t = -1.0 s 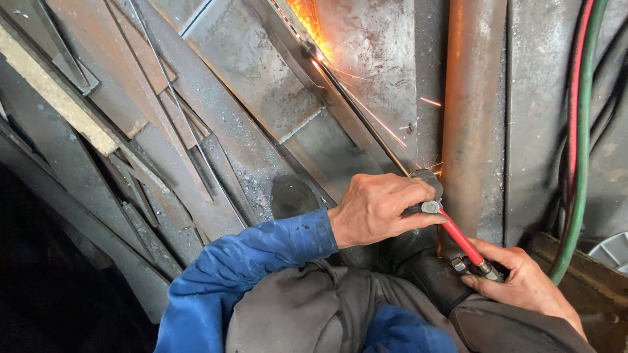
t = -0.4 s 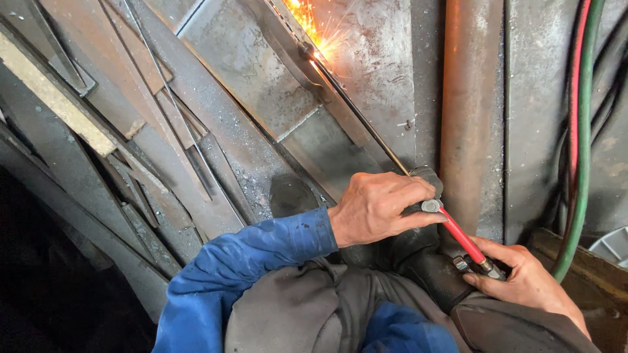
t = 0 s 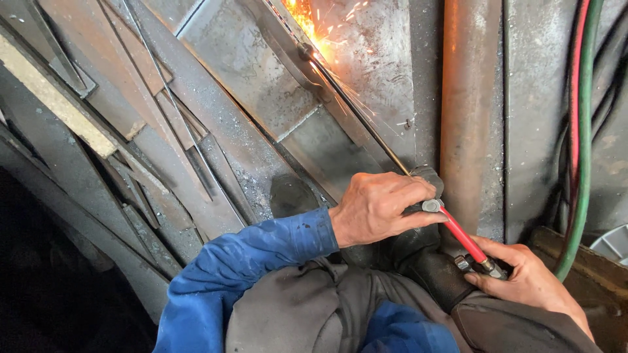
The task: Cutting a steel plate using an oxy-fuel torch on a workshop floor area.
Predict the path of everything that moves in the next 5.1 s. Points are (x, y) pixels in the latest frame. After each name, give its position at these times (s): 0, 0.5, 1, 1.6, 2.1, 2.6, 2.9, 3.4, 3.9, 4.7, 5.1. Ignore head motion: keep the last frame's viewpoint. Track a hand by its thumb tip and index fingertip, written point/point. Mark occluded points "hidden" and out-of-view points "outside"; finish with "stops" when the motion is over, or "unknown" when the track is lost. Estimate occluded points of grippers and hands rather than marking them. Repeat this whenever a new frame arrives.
oxy-fuel cutting torch with red handle: (403, 170) (405, 170) (406, 172) (409, 174) (411, 176) (413, 178) (413, 179) (415, 180) (417, 182) stops
left hand: (439, 222)/(428, 194) (440, 224)/(430, 196) (440, 225)/(428, 199) (442, 227)/(428, 202) (442, 228)/(430, 203) (443, 229)/(430, 205) (444, 232)/(433, 204) (444, 233)/(435, 208) (446, 234)/(435, 208) (447, 237)/(438, 209) (448, 239)/(438, 211)
right hand: (463, 277)/(455, 239) (464, 277)/(456, 241) (466, 280)/(458, 241) (469, 282)/(460, 244) (470, 284)/(461, 245) (474, 284)/(461, 249) (474, 284)/(466, 251) (476, 288)/(469, 251) (481, 291)/(471, 253) (484, 295)/(473, 257) (486, 296)/(476, 256)

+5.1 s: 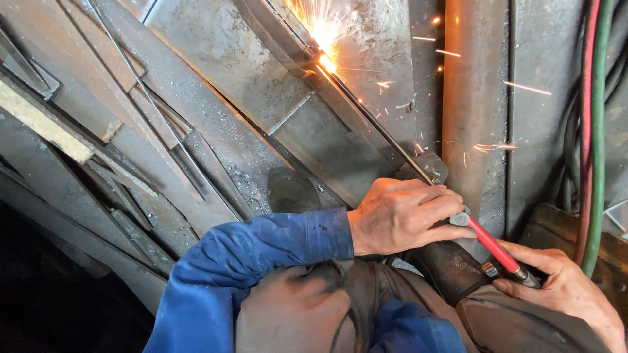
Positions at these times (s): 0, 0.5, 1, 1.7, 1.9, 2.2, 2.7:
oxy-fuel cutting torch with red handle: (428, 179) (429, 181) (431, 183) (435, 183) (435, 183) stops
left hand: (465, 241)/(453, 211) (468, 242)/(451, 213) (470, 245)/(453, 215) (475, 247)/(457, 217) stops
right hand: (496, 287)/(485, 246) (499, 289)/(485, 249) (502, 291)/(489, 249) (505, 293)/(494, 251) (506, 294)/(493, 252) (508, 294)/(495, 253) (511, 297)/(497, 257)

